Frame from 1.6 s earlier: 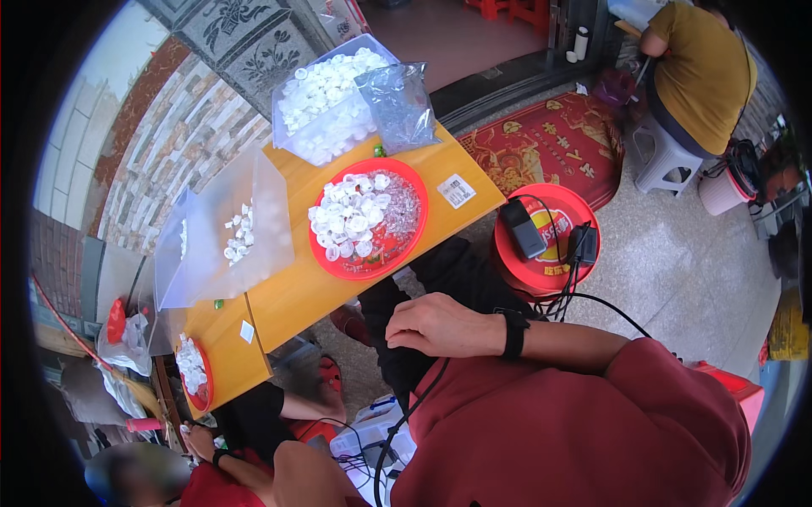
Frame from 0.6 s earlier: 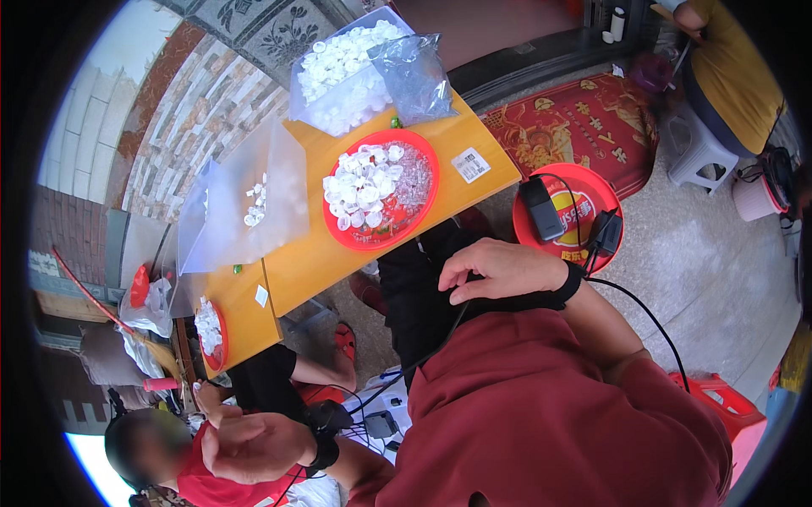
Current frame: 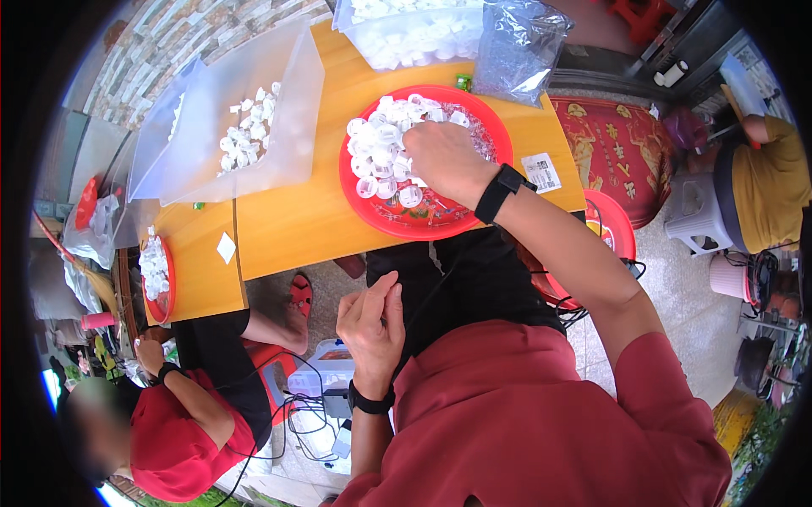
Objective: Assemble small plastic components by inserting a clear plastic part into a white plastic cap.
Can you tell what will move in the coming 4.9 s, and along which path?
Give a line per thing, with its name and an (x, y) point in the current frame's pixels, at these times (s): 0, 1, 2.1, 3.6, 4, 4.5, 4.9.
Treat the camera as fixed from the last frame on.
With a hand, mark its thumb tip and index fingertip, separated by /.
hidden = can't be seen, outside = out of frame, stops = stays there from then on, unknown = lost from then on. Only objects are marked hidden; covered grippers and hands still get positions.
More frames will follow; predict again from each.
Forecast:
white plastic cap: hidden (403, 250) (400, 240) (410, 212) (398, 212) (412, 199) (412, 198)
small clear part with wire legs: hidden hidden (412, 208) (422, 203) stops
left hand: (395, 286)/(394, 275) (405, 247)/(418, 233) (419, 224)/(428, 225) (403, 196)/(419, 201) (409, 205)/(419, 198) (420, 214)/(407, 179) (411, 212)/(404, 182)
right hand: (414, 158)/(420, 154) (452, 202)/(455, 202) (422, 199)/(422, 195) (440, 214)/(430, 192) (442, 209)/(437, 189) (443, 211)/(441, 193) (434, 211)/(437, 195)

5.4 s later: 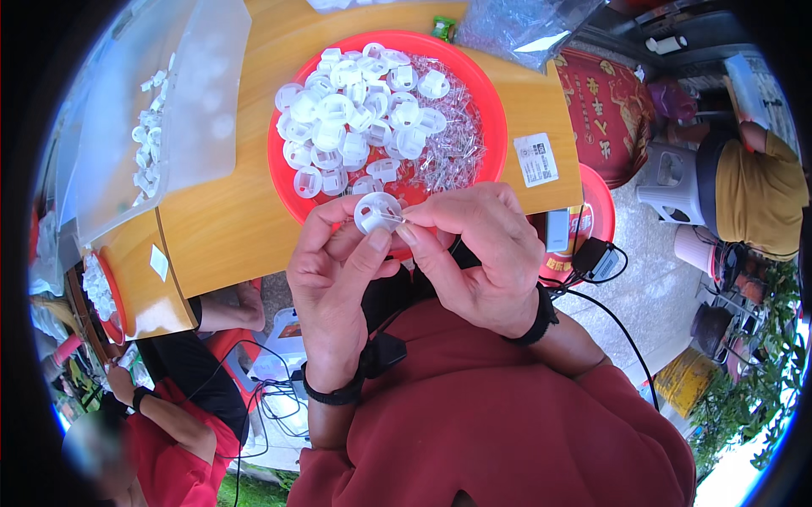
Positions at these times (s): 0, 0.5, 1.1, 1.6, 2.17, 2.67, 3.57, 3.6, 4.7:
white plastic cap: (377, 213) (374, 214) (375, 217) (376, 218) (374, 215) (363, 216) (383, 228) (383, 227) (387, 239)
small clear part with wire legs: (397, 219) (394, 219) (397, 217) (398, 217) (396, 215) (391, 215) (397, 240) (397, 239) (397, 248)
left hand: (377, 234)/(363, 199) (378, 236)/(360, 208) (378, 235)/(362, 216) (379, 236)/(363, 219) (378, 234)/(360, 217) (378, 231)/(347, 216) (378, 245)/(363, 216) (377, 245)/(364, 217) (380, 247)/(372, 222)
right hand: (410, 231)/(417, 219) (409, 232)/(416, 224) (413, 230)/(421, 221) (413, 229)/(421, 221) (411, 229)/(422, 220) (403, 227)/(411, 222) (402, 256)/(398, 204) (400, 256)/(399, 204) (393, 265)/(394, 220)

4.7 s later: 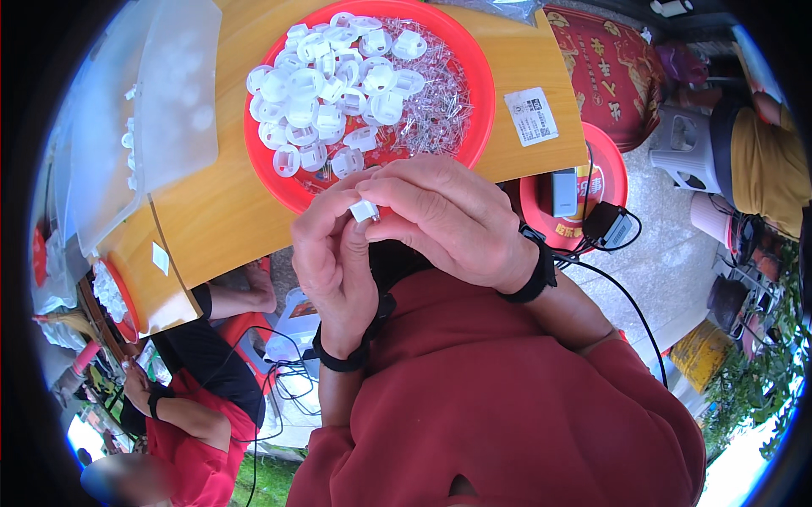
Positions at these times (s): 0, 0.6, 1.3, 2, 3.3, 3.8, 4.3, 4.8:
white plastic cap: (364, 210) (350, 192) hidden hidden hidden hidden hidden hidden
small clear part with wire legs: (376, 219) (365, 204) hidden hidden hidden hidden hidden hidden
white plastic cap: (362, 138) (362, 138) (360, 139) (309, 186) (326, 213) (319, 182) (336, 183) (332, 181)
small clear part with wire legs: hidden hidden hidden hidden (356, 194) (402, 150) (383, 162) (362, 187)
left hand: (360, 219)/(348, 194) (348, 210)/(333, 185) (361, 167)/(353, 139) (327, 190)/(305, 176) (332, 179)/(351, 177) (336, 190)/(323, 157) (349, 188)/(335, 154) (336, 192)/(323, 157)
right hand: (374, 237)/(365, 190) (393, 227)/(394, 154) (426, 154)/(428, 143) (403, 146)/(395, 138) (379, 207)/(366, 190) (412, 156)/(409, 147) (392, 164)/(387, 156) (379, 192)/(374, 171)

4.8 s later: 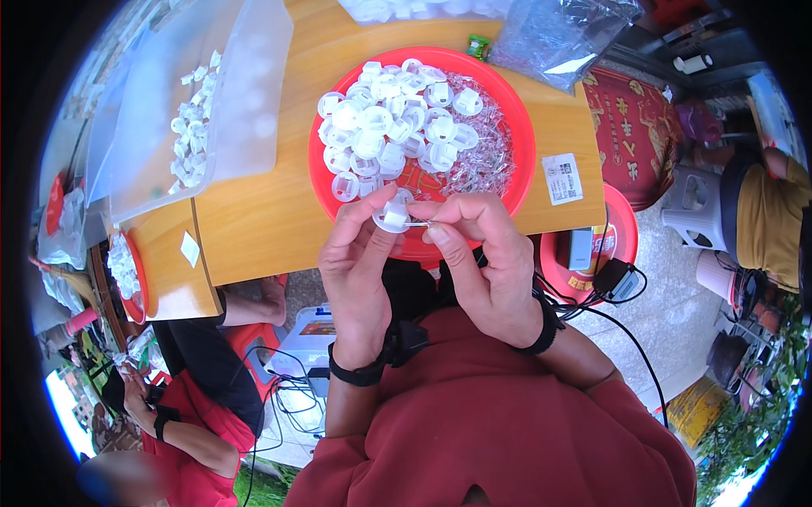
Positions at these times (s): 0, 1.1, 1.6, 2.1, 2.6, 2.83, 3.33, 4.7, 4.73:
white plastic cap: (392, 214) (397, 204) (398, 205) (391, 206) (396, 211) (398, 210) (406, 220) (414, 227) (410, 226)
left hand: (390, 224)/(382, 191) (403, 220)/(380, 185) (407, 225)/(383, 188) (404, 223)/(374, 192) (410, 229)/(378, 206) (404, 232)/(375, 206) (409, 238)/(389, 212) (411, 235)/(397, 214) (412, 236)/(396, 214)
right hand: (435, 231)/(434, 212) (427, 222)/(432, 211) (425, 220)/(431, 212) (424, 224)/(432, 214) (425, 226)/(431, 218) (421, 239)/(426, 203) (422, 244)/(416, 203) (424, 253)/(433, 210) (424, 254)/(431, 210)

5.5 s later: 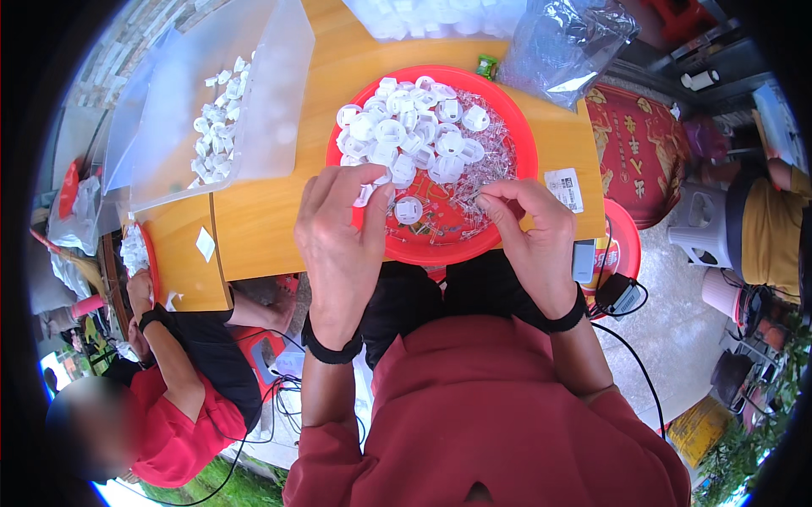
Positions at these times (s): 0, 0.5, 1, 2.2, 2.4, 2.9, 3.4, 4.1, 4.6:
white plastic cap: (407, 210) (399, 210) (370, 235) (420, 234) (401, 220) (406, 207) (406, 207) (398, 212) (404, 219)
small clear part with wire legs: hidden hidden (424, 202) (437, 211) (443, 211) (422, 218) (419, 217) (415, 219) (416, 235)
left hand: (375, 188)/(365, 170) (400, 224)/(388, 209) (392, 231)/(388, 220) (412, 225)/(419, 210) (414, 230)/(401, 196) (415, 228)/(392, 184) (414, 228)/(391, 201) (410, 232)/(382, 207) (410, 241)/(390, 218)
right hand: (485, 203)/(489, 192) (439, 200)/(442, 198) (437, 208)/(442, 201) (450, 230)/(448, 211) (454, 229)/(462, 215) (438, 229)/(441, 220) (432, 230)/(437, 217) (427, 230)/(430, 220) (421, 249)/(427, 219)

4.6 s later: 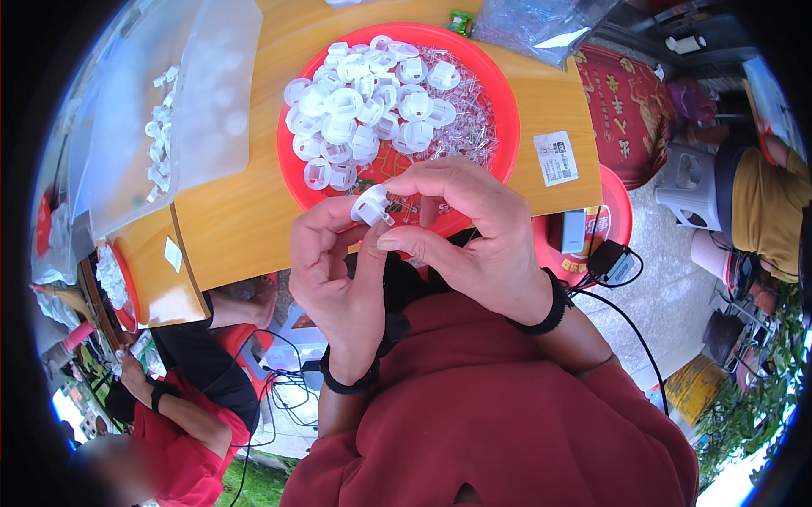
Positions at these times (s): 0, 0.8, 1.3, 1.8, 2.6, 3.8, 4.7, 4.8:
white plastic cap: (370, 204) (385, 222) (378, 219) (371, 206) hidden hidden hidden hidden
small clear part with wire legs: (387, 219) (396, 233) (388, 230) (380, 218) hidden hidden hidden hidden
small clear part with wire legs: hidden hidden hidden hidden hidden (397, 185) (449, 164) (449, 164)
left hand: (382, 226)/(357, 202) (386, 234)/(362, 210) (372, 232)/(352, 211) (367, 221)/(353, 193) (335, 164)/(329, 152) (387, 187)/(376, 168) (366, 149)/(357, 129) (366, 148)/(357, 129)
right hand: (394, 236)/(398, 201) (394, 248)/(396, 204) (385, 249)/(385, 203) (384, 234)/(382, 186) (448, 178)/(454, 170) (416, 194)/(414, 175) (462, 173)/(466, 161) (462, 172)/(466, 161)

